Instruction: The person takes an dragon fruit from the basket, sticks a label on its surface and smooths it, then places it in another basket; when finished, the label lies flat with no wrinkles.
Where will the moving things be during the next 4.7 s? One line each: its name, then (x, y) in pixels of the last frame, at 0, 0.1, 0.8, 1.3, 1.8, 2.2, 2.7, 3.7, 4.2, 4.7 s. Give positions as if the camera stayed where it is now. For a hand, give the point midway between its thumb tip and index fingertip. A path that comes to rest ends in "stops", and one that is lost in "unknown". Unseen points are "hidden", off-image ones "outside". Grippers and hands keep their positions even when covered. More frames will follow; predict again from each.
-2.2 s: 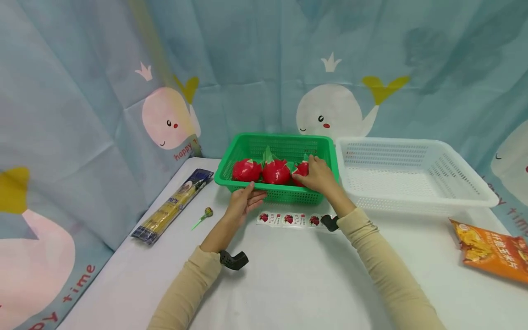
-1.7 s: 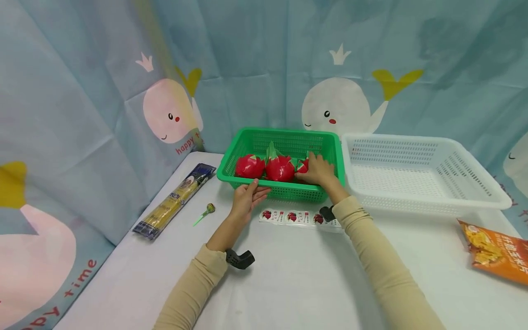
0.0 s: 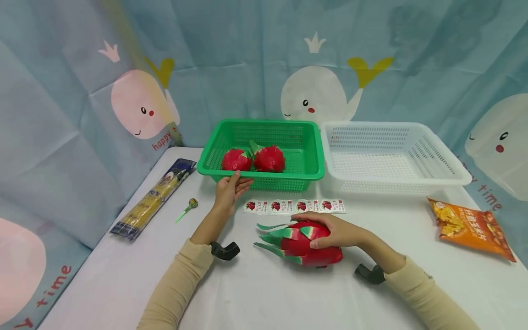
white label backing strip: (294, 206) (294, 206) (294, 206) (294, 206) (295, 207) (298, 207) (309, 206) (326, 208) (325, 209) (322, 212)
dragon fruit label sticker: (257, 206) (257, 206) (257, 206) (257, 206) (258, 203) (259, 204) (276, 203) (293, 203) stops
dragon fruit label sticker: (281, 206) (281, 206) (281, 206) (281, 206) (281, 205) (285, 206) (300, 205) hidden hidden hidden
left hand: (234, 174) (234, 175) (233, 174) (233, 174) (241, 188) (243, 194) (261, 195) (283, 192) (282, 194) (275, 195)
right hand: (296, 234) (293, 238) (293, 229) (315, 201) (314, 211) (319, 213) (327, 205) (288, 199) (286, 201) (291, 201)

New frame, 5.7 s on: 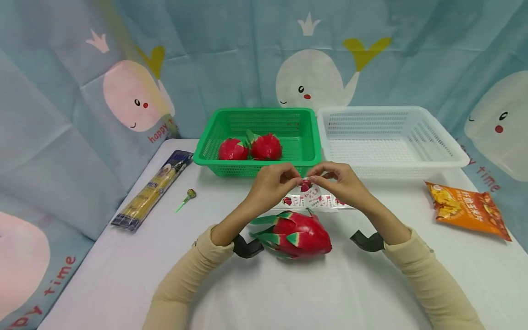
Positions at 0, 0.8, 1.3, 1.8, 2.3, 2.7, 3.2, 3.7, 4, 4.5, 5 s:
dragon fruit label sticker: (309, 188) (319, 208) (314, 222) (314, 223) (313, 223) (310, 226) (309, 227) (310, 218) (307, 218) (307, 222) (304, 219)
left hand: (296, 182) (299, 204) (293, 219) (292, 221) (302, 217) (303, 223) (297, 221) (296, 234) (299, 240) (296, 237) (300, 242)
right hand: (305, 178) (324, 210) (320, 225) (318, 226) (316, 223) (313, 233) (314, 230) (310, 229) stops

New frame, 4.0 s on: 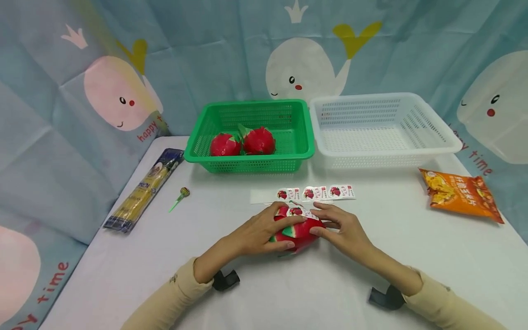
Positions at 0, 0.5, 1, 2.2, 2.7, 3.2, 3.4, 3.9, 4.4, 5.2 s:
red dragon fruit: (295, 228) (295, 231) (294, 230) (289, 232) (288, 234) (295, 227) (313, 192) (386, 120) (405, 134) (402, 139)
dragon fruit label sticker: (302, 213) (302, 217) (299, 214) (297, 219) (297, 225) (305, 216) (330, 182) (404, 109) hidden hidden
left hand: (295, 235) (291, 232) (296, 237) (231, 163) (220, 161) stops
right hand: (307, 223) (305, 225) (305, 227) (281, 230) (272, 239) (281, 224) (304, 186) (384, 100) (404, 113) (399, 123)

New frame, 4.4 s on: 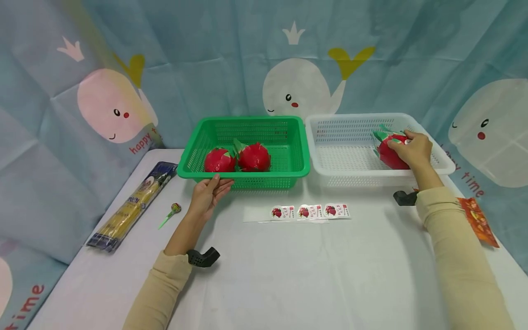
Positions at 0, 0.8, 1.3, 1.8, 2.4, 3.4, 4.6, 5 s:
red dragon fruit: (254, 159) (254, 159) (254, 159) (254, 159) (254, 159) (251, 158) (293, 183) (283, 244)
right hand: (397, 132) (393, 141) (383, 145) (363, 137) (285, 138) (246, 151) (294, 182) (281, 246)

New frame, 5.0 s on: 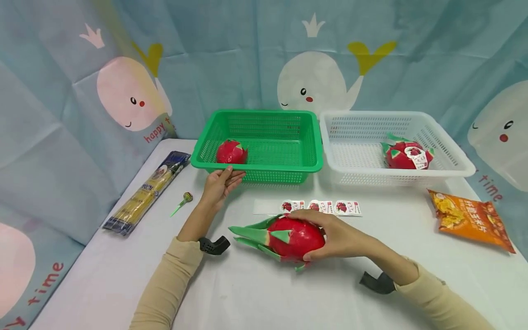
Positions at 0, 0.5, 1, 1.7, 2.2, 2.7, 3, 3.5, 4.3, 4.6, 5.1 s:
dragon fruit label sticker: (293, 206) (293, 206) (293, 206) (293, 206) (294, 204) (293, 205) (296, 204) (303, 199) (303, 199) (310, 189) (313, 190)
left hand: (227, 167) (226, 168) (227, 168) (247, 183) (255, 187) (259, 193) (260, 193) (268, 184) (266, 186) (257, 189) (258, 187)
right hand: (291, 239) (289, 237) (323, 200) (327, 211) (327, 212) (325, 207) (324, 207) (293, 189) (296, 196) (307, 183) (306, 183)

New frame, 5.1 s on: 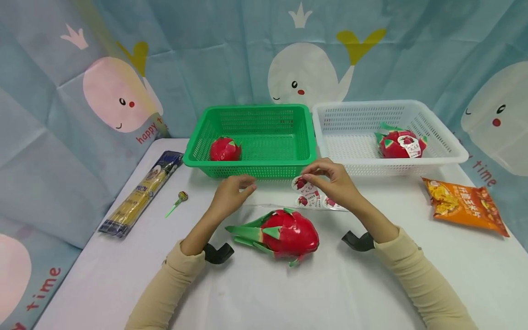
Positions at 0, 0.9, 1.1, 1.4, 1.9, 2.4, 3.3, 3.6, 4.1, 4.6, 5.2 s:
dragon fruit label sticker: (305, 185) (294, 190) (299, 197) (304, 218) (304, 230) (304, 229) (302, 230) (300, 225) (294, 220) (299, 226) (301, 230)
left hand: (252, 184) (278, 187) (281, 195) (285, 218) (283, 234) (285, 232) (286, 241) (288, 243) (290, 240) (285, 238) (242, 186)
right hand: (299, 177) (303, 184) (308, 196) (310, 210) (307, 221) (303, 215) (309, 227) (304, 230) (300, 229) (305, 233) (307, 228)

